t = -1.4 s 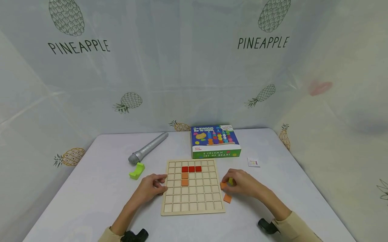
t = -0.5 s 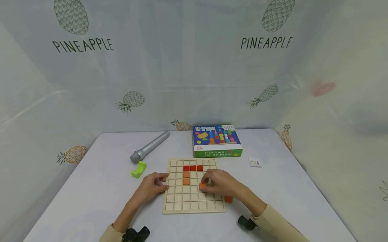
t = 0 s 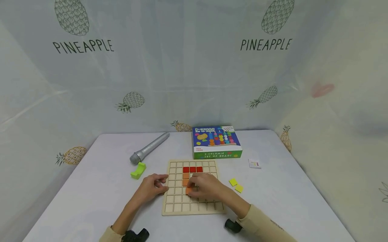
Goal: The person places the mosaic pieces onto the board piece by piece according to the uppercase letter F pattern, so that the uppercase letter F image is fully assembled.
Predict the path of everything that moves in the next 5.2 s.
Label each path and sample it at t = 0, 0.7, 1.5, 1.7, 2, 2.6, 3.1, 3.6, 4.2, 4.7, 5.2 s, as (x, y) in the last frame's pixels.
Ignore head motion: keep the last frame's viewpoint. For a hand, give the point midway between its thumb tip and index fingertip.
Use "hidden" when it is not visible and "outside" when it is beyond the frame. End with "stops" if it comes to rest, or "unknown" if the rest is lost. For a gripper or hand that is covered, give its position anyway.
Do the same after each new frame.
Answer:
orange square tile: (228, 200) (228, 200) (228, 200) (228, 200) (228, 199) (228, 199) (228, 198) (230, 195) (214, 194) (196, 197) (188, 198)
right hand: (189, 194) (186, 193) (201, 192) (212, 194) (224, 198) (229, 203) (229, 202) (229, 199) (213, 198) (194, 201) (185, 202)

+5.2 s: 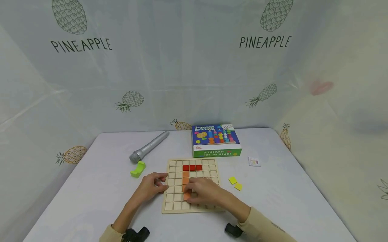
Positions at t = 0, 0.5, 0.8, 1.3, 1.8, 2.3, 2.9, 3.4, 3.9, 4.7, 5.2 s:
yellow square tile: (239, 186) (239, 186) (239, 186) (239, 186) (239, 186) (239, 186) (239, 186) (239, 186) (236, 183) (209, 180) (196, 181)
right hand: (185, 201) (185, 200) (185, 200) (187, 199) (212, 195) (233, 189) (240, 190) (241, 190) (238, 187) (209, 184) (196, 185)

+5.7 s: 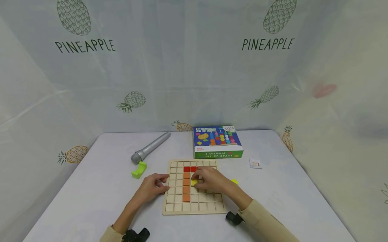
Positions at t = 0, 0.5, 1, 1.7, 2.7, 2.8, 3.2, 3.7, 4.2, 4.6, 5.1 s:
yellow square tile: (235, 182) (235, 182) (235, 181) (234, 181) (233, 181) (231, 180) (218, 180) (205, 181) (202, 182) stops
right hand: (193, 186) (193, 186) (207, 184) (234, 186) (233, 185) (231, 184) (217, 183) (204, 185) (201, 186) stops

